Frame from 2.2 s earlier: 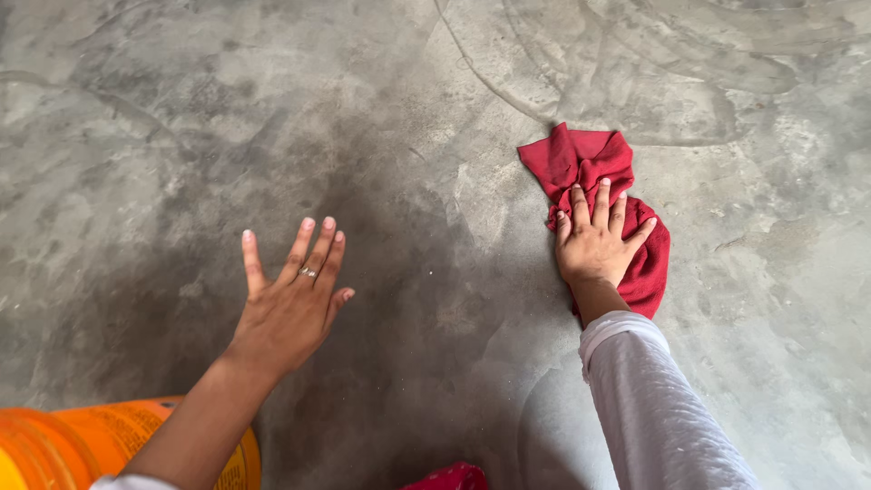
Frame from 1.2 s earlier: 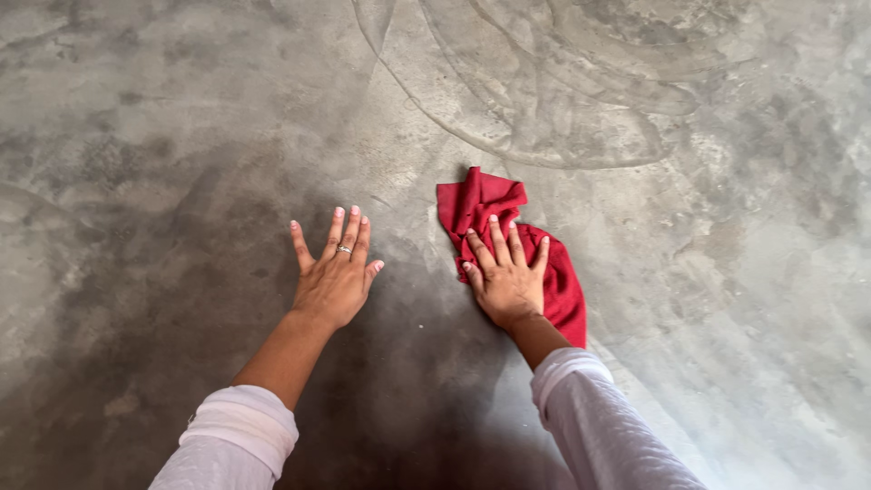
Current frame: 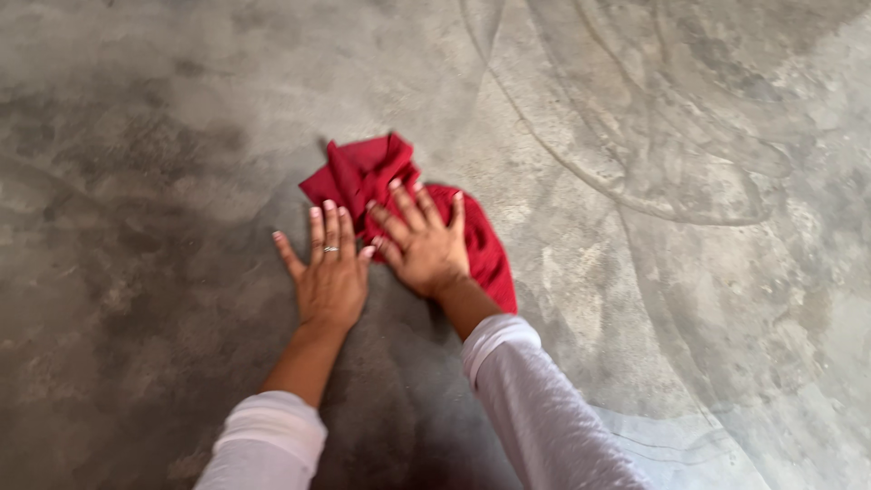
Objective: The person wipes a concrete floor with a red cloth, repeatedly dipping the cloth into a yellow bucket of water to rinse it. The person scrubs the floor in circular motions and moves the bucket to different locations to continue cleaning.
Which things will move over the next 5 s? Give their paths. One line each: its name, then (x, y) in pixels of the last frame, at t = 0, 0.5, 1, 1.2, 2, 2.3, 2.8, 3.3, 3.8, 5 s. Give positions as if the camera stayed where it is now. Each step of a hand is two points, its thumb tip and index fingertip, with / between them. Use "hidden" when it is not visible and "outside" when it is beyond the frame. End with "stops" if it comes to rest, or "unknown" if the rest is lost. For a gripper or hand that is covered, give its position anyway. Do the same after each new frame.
red cloth: (406, 211) (408, 203) (409, 216) (408, 227) (411, 327) (384, 377) outside hidden hidden hidden
left hand: (370, 249)/(341, 210) (371, 246)/(339, 209) (375, 254)/(351, 205) (371, 275)/(347, 222) (336, 353)/(284, 238) (240, 384)/(193, 241) unknown
right hand: (376, 242)/(372, 201) (386, 231)/(389, 190) (385, 256)/(373, 222) (380, 258)/(366, 227) (349, 293)/(323, 271) (276, 310)/(232, 277) unknown

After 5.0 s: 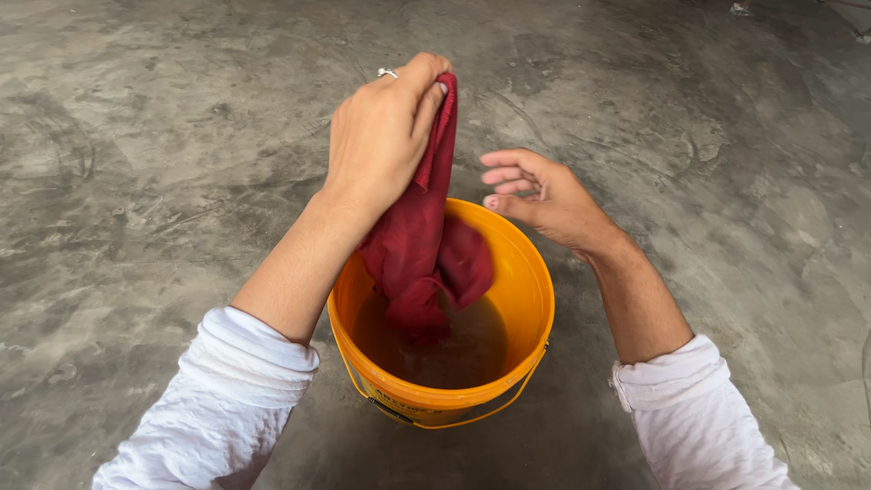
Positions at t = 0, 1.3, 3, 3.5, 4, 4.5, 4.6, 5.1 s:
red cloth: (422, 231) (415, 242) (462, 206) (434, 314) (467, 189) (424, 308) (431, 295) (456, 211)
left hand: (439, 84)/(440, 71) (348, 96)/(361, 92) (368, 178)/(405, 142) (401, 247)/(419, 205) (348, 158)/(381, 105) (405, 214)/(413, 183) (401, 214)/(409, 182) (404, 305)/(410, 210)
right hand: (490, 203)/(485, 163) (508, 241)/(504, 249) (484, 179)/(478, 164) (458, 304)/(449, 298) (513, 118)/(488, 112) (453, 302)/(443, 298) (461, 245)/(448, 241) (530, 124)/(505, 120)

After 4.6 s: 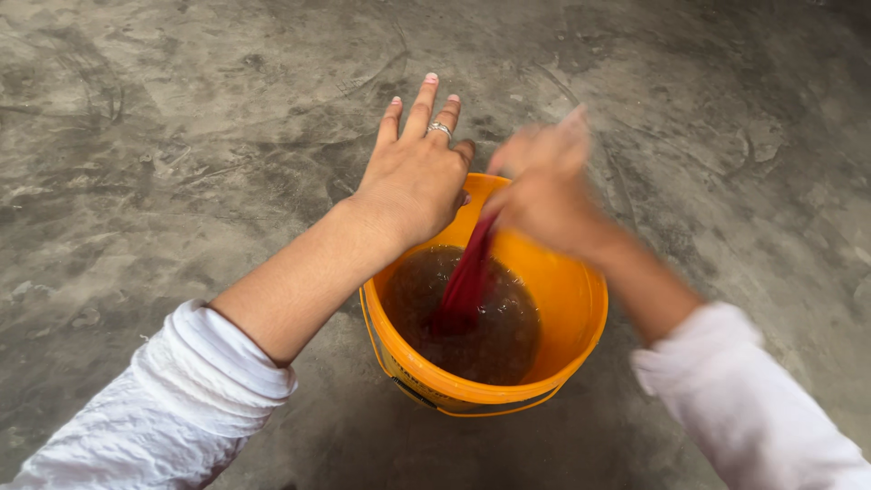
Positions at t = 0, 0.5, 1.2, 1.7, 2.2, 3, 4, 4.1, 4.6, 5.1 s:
red cloth: (467, 279) (517, 192) (472, 267) (591, 159) (534, 231) (504, 230) (548, 242) (541, 240) (508, 234) (523, 234)
left hand: (447, 189)/(458, 153) (441, 288)/(453, 185) (448, 292)/(452, 177) (539, 269)/(527, 208) (488, 182)/(501, 176) (486, 231)/(495, 183) (523, 280)/(531, 222) (511, 274)/(510, 229) (484, 271)/(485, 231) (523, 272)/(504, 217)
right hand: (505, 228)/(492, 222) (621, 97)/(592, 89) (501, 236)/(493, 232) (759, 25)/outside (618, 262)/(608, 225) (523, 228)/(537, 203) (534, 226)/(563, 191) (531, 243)/(556, 182) (511, 257)/(486, 252) (539, 224)/(528, 184)

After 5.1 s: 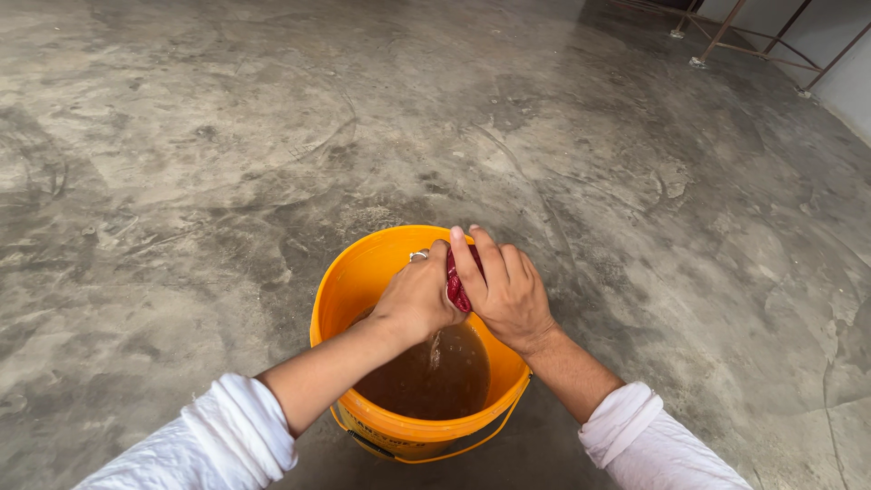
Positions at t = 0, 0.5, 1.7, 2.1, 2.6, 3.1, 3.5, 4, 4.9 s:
red cloth: (460, 276) (452, 294) (479, 248) (466, 266) (450, 292) (477, 243) (561, 207) (649, 277) (727, 334)
left hand: (466, 311)/(445, 263) (439, 295)/(438, 271) (451, 292)/(448, 243) (445, 281)/(446, 250) (433, 296)/(436, 271) (466, 280)/(460, 197) (561, 244)/(548, 164) (652, 178)/(651, 164) (726, 302)/(712, 279)
right hand: (472, 266)/(457, 233) (452, 290)/(470, 272) (470, 273)/(438, 252) (475, 267)/(463, 226) (448, 298)/(468, 275) (477, 269)/(480, 203) (602, 207)/(604, 163) (748, 205)/(760, 198) (856, 277)/(862, 266)

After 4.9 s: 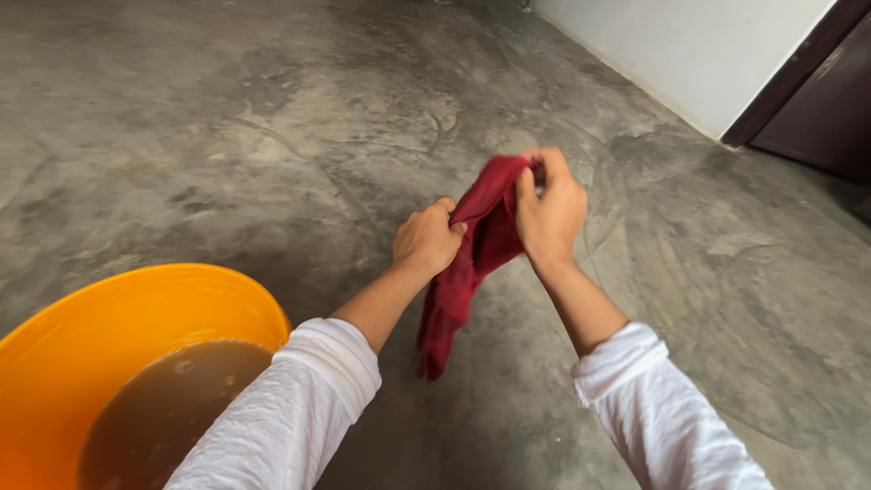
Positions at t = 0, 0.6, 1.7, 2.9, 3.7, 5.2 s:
red cloth: (472, 252) (517, 263) (484, 263) (546, 264) (564, 182) (508, 307)
left hand: (464, 224)/(452, 207) (496, 237)/(478, 207) (393, 147)/(401, 144) (452, 224)/(451, 218) (471, 117)/(477, 105) (402, 285)/(394, 221)
right hand: (527, 167)/(528, 156) (590, 174)/(587, 171) (545, 215)/(549, 201) (705, 265)/(701, 271) (801, 198)/(805, 195) (464, 277)/(474, 231)

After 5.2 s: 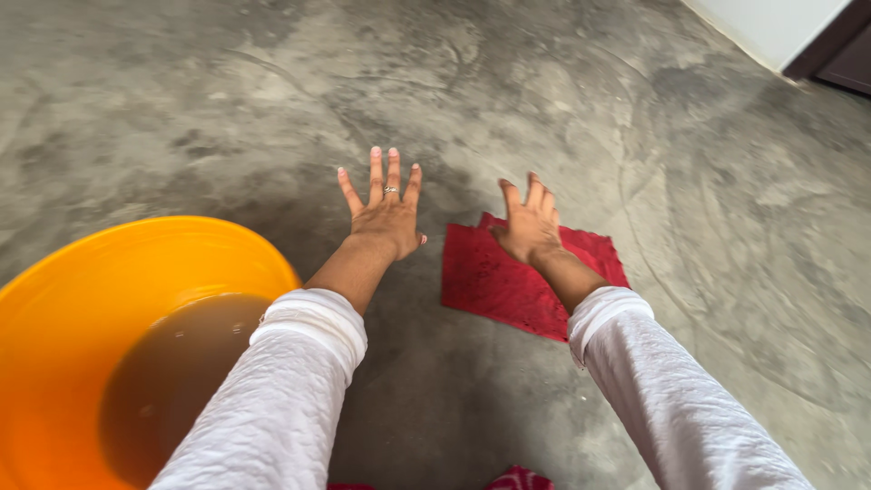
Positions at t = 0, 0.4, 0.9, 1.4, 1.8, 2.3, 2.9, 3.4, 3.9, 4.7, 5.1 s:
yellow bucket: (150, 361) (150, 361) (150, 361) (150, 361) (150, 361) (101, 368) outside outside outside outside outside
left hand: (424, 238)/(414, 166) (311, 239)/(285, 138) (64, 300)/(87, 223) (9, 350)/(16, 273) outside/(9, 268) outside outside outside outside unknown
right hand: (491, 230)/(504, 178) (338, 214)/(326, 140) (164, 347)/(133, 286) (209, 324)/(182, 272) (237, 323)/(200, 296) (179, 347)/(145, 327) outside outside outside outside outside

